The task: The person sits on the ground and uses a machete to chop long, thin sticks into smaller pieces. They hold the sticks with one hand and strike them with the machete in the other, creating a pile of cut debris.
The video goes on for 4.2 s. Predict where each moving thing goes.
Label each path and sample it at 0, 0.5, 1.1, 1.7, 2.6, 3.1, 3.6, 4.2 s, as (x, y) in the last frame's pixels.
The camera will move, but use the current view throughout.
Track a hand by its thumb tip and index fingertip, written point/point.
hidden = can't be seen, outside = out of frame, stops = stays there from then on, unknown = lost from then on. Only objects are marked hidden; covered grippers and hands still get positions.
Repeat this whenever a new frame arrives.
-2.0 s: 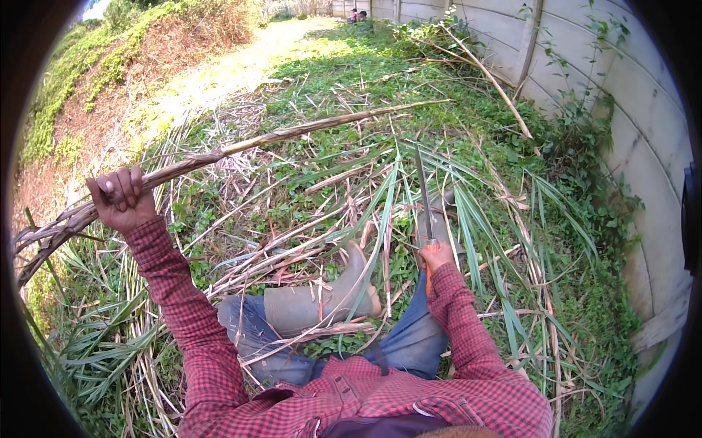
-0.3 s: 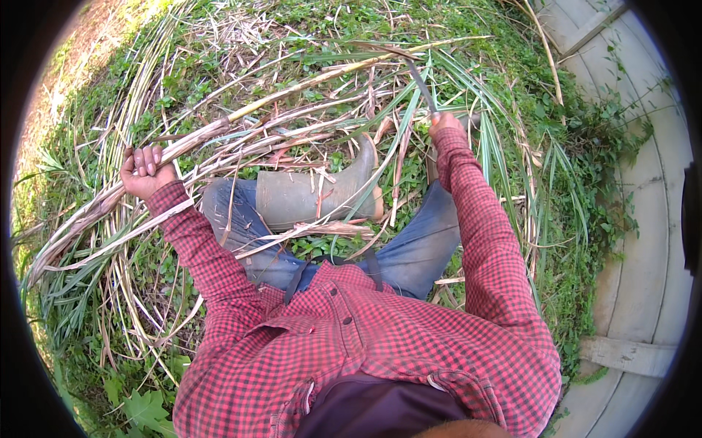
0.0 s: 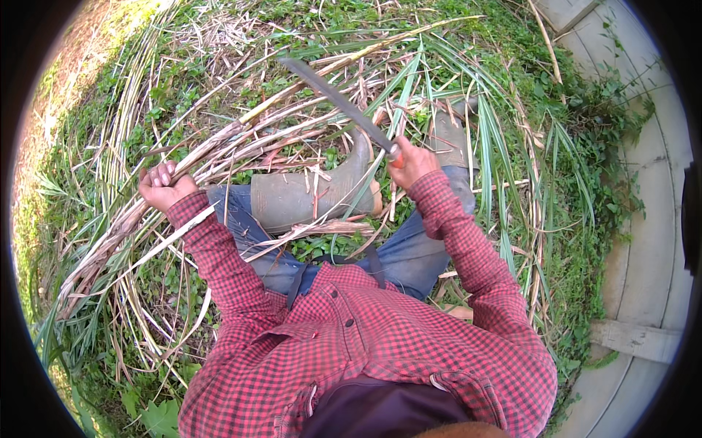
machete with orange handle: (353, 113) (394, 104) (452, 150) (388, 104) (425, 140) (276, 142) (360, 95) (337, 81)
long cane stalk with dry brown sheaths: (236, 127) (245, 131) (270, 134) (279, 125) (197, 136) (183, 142) (202, 138) (205, 100)
left hand: (146, 170)/(145, 168) (155, 178)/(150, 172) (175, 193)/(183, 193) (153, 202)/(150, 188) (124, 183)/(134, 172) (110, 186)/(125, 177) (128, 174)/(145, 169) (88, 185)/(107, 178)
right hand: (395, 162)/(403, 150) (425, 151)/(430, 136) (447, 183)/(453, 183) (423, 126)/(427, 120) (412, 175)/(418, 172) (306, 168)/(322, 152) (369, 132)/(384, 123) (385, 113)/(398, 102)

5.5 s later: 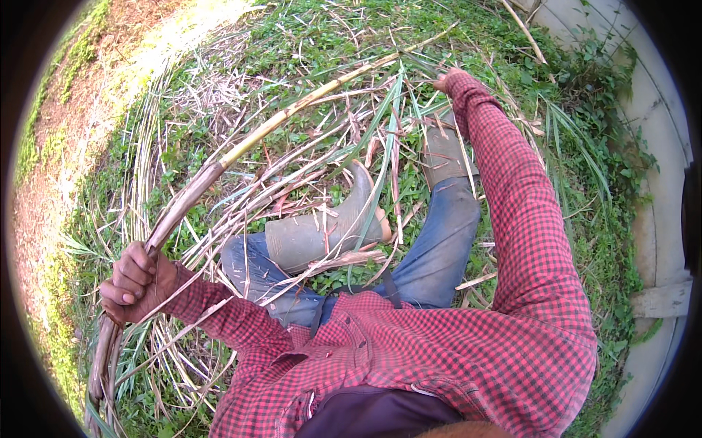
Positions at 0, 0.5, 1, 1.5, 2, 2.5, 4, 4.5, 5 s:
machete with orange handle: (430, 74) (324, 126) (345, 184) (313, 202) (361, 141) (359, 153) (159, 113) (332, 196) (329, 213)
long cane stalk with dry brown sheaths: (214, 170) (224, 156) (247, 209) (237, 227) (248, 218) (205, 182) (131, 246) (194, 245) (194, 245)
left hand: (103, 298)/(128, 298) (126, 231)/(141, 225) (207, 250)/(215, 251) (184, 281)/(192, 259) (180, 279)/(191, 264) (135, 235)/(145, 228) (137, 431)/(141, 431) (259, 241)/(242, 221) (199, 314)/(206, 314)
right hand: (432, 83)/(446, 83) (361, 151)/(370, 136) (351, 202)/(360, 208) (332, 231)/(347, 228) (373, 162)/(392, 155) (366, 188)/(371, 185) (143, 153)/(151, 150) (337, 235)/(339, 226) (352, 250)/(354, 230)

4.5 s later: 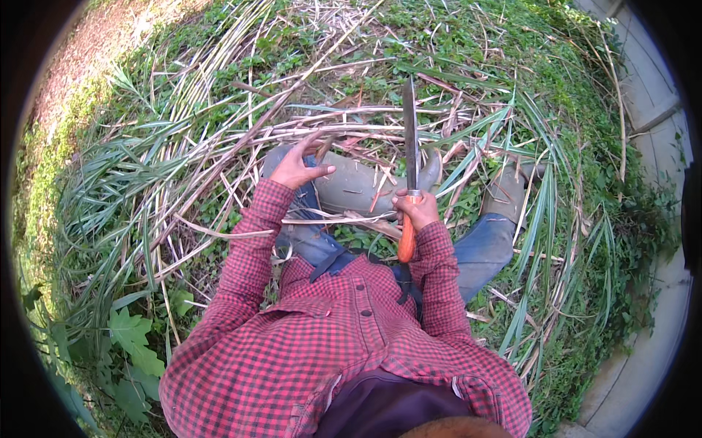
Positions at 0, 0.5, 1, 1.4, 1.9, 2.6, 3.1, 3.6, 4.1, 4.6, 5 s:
machete with orange handle: (411, 164) (400, 177) (423, 175) (402, 102) (305, 80) (439, 94) (338, 101) (338, 94) (368, 121) (363, 78) (347, 68)
long cane stalk with dry brown sheaths: (258, 126) (258, 126) (220, 147) (213, 95) (234, 80) (271, 70) (274, 100) (272, 86) (263, 97) (295, 104) (310, 93)
thin cane shoot with green leaves: hidden hidden (160, 184) (150, 114) (173, 114) (203, 107) (204, 141) (204, 123) (174, 131) (190, 128) (203, 114)
left hand: (324, 160)/(316, 133) (210, 193)/(215, 197) (177, 188)/(180, 184) (146, 164)/(138, 146) (144, 163)/(170, 179) (150, 166)/(166, 184) (176, 168)/(198, 183) (156, 157)/(175, 143) (167, 151)/(187, 135) (202, 132)/(220, 114) (204, 131)/(219, 108)
right hand: (394, 199)/(398, 194) (401, 220)/(410, 205) (427, 222)/(432, 203) (424, 154)/(436, 131) (362, 99)/(367, 85) (438, 128)/(449, 122) (388, 155)/(393, 133) (391, 157)/(399, 134) (417, 176)/(422, 154) (402, 136)/(412, 121) (386, 127)/(397, 116)

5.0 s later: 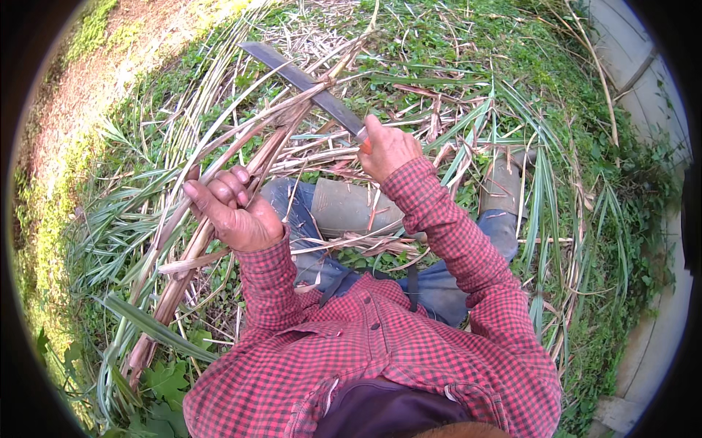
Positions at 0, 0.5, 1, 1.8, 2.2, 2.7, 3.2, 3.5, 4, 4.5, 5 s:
machete with orange handle: (320, 96) (347, 90) (410, 119) (414, 201) (420, 204) (426, 207) (422, 204) (414, 202) (422, 199) (424, 207) (423, 208)
long cane stalk with dry brown sheaths: (280, 134) (275, 135) (266, 139) (308, 176) (308, 176) (308, 176) (308, 176) (308, 176) (308, 176) (340, 145) (345, 155)
thin cane shoot with green leaves: (189, 166) (189, 179) (198, 187) (235, 221) (232, 196) (92, 186) (170, 187) hidden hidden hidden hidden
left hand: (194, 181)/(204, 157) (175, 183)/(186, 161) (189, 206)/(200, 197) (292, 239)/(278, 210) (236, 208)/(232, 195) (95, 200)/(90, 189) (171, 219)/(165, 211) (272, 152)/(267, 148) (298, 141)/(303, 151) (313, 150)/(307, 152) (320, 147)/(313, 145)
right hand: (367, 147)/(376, 134) (383, 138)/(390, 130) (414, 154)/(421, 148) (409, 229)/(410, 222) (412, 228)/(413, 221) (415, 226)/(416, 220) (411, 231)/(412, 225) (408, 229)/(410, 223) (410, 228)/(413, 222) stops

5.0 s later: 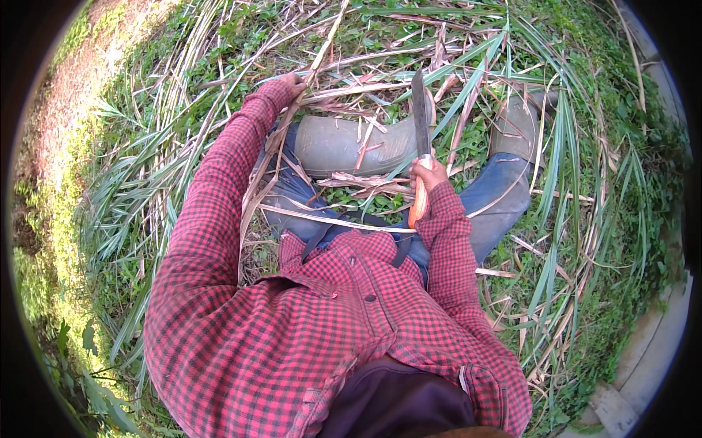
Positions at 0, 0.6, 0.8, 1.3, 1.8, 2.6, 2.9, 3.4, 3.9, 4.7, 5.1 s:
machete with orange handle: (422, 145) (418, 145) (424, 142) (375, 111) (361, 60) (395, 27) (389, 36) (380, 73) (388, 61) outside outside
long cane stalk with dry brown sheaths: (302, 88) (285, 101) (269, 107) (269, 107) (247, 143) (279, 151) (252, 154) (253, 160) (149, 80) (79, 62) (98, 77)
left hand: (304, 86)/(298, 84) (293, 83)/(294, 83) (268, 65)/(268, 66) (247, 143)/(235, 149) (252, 191)/(246, 195) (290, 213)/(278, 217) (280, 211)/(270, 204) (257, 245)/(265, 239) (131, 232)/(129, 209) (55, 265)/(49, 237) (58, 250)/(58, 222)
right hand: (411, 168)/(414, 162) (411, 169)/(413, 162) (413, 171)/(415, 162) (406, 157)/(421, 140) (394, 88)/(400, 78) (401, 27)/(411, 24) (410, 50)/(423, 47) (399, 115)/(409, 103) (389, 116)/(403, 102) (308, 31)/(319, 16) (332, 45)/(347, 36)

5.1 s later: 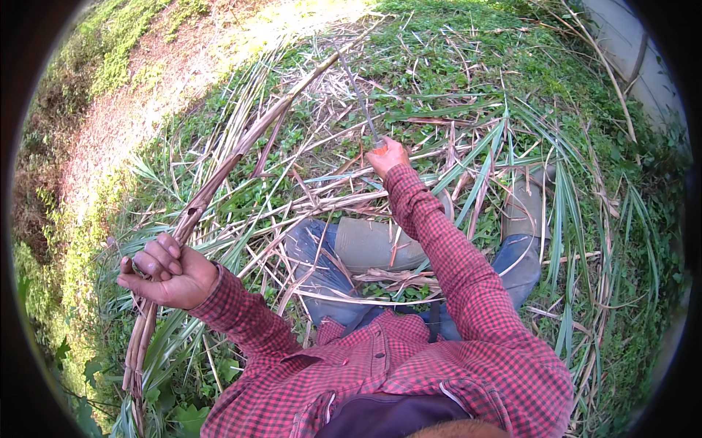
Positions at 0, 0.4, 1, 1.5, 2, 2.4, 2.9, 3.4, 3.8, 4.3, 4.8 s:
machete with orange handle: (362, 104) (298, 143) (328, 106) (325, 94) (352, 81) (348, 99) (348, 137) (351, 182) (352, 192) (256, 164) (233, 210)
long cane stalk with dry brown sheaths: (230, 164) (244, 171) (263, 170) (257, 164) (253, 151) (244, 170) (207, 206) (221, 250) (195, 254) (140, 239) (152, 240)
left hand: (121, 282)/(129, 259) (131, 292)/(140, 256) (143, 301)/(147, 261) (139, 296)/(144, 258) (136, 291)/(139, 257) (136, 286)/(141, 262) (147, 257)/(153, 246) (168, 307)/(177, 298) (137, 320)/(147, 294) (78, 295)/(93, 261) (81, 271)/(104, 250)
right hand: (370, 155)/(381, 146) (313, 219)/(323, 203) (295, 166)/(305, 162) (299, 151)/(310, 141) (344, 132)/(356, 122) (385, 141)/(389, 127) (357, 170)/(362, 158) (367, 214)/(370, 207) (377, 233)/(376, 220) (263, 205)/(257, 177) (265, 241)/(266, 228)

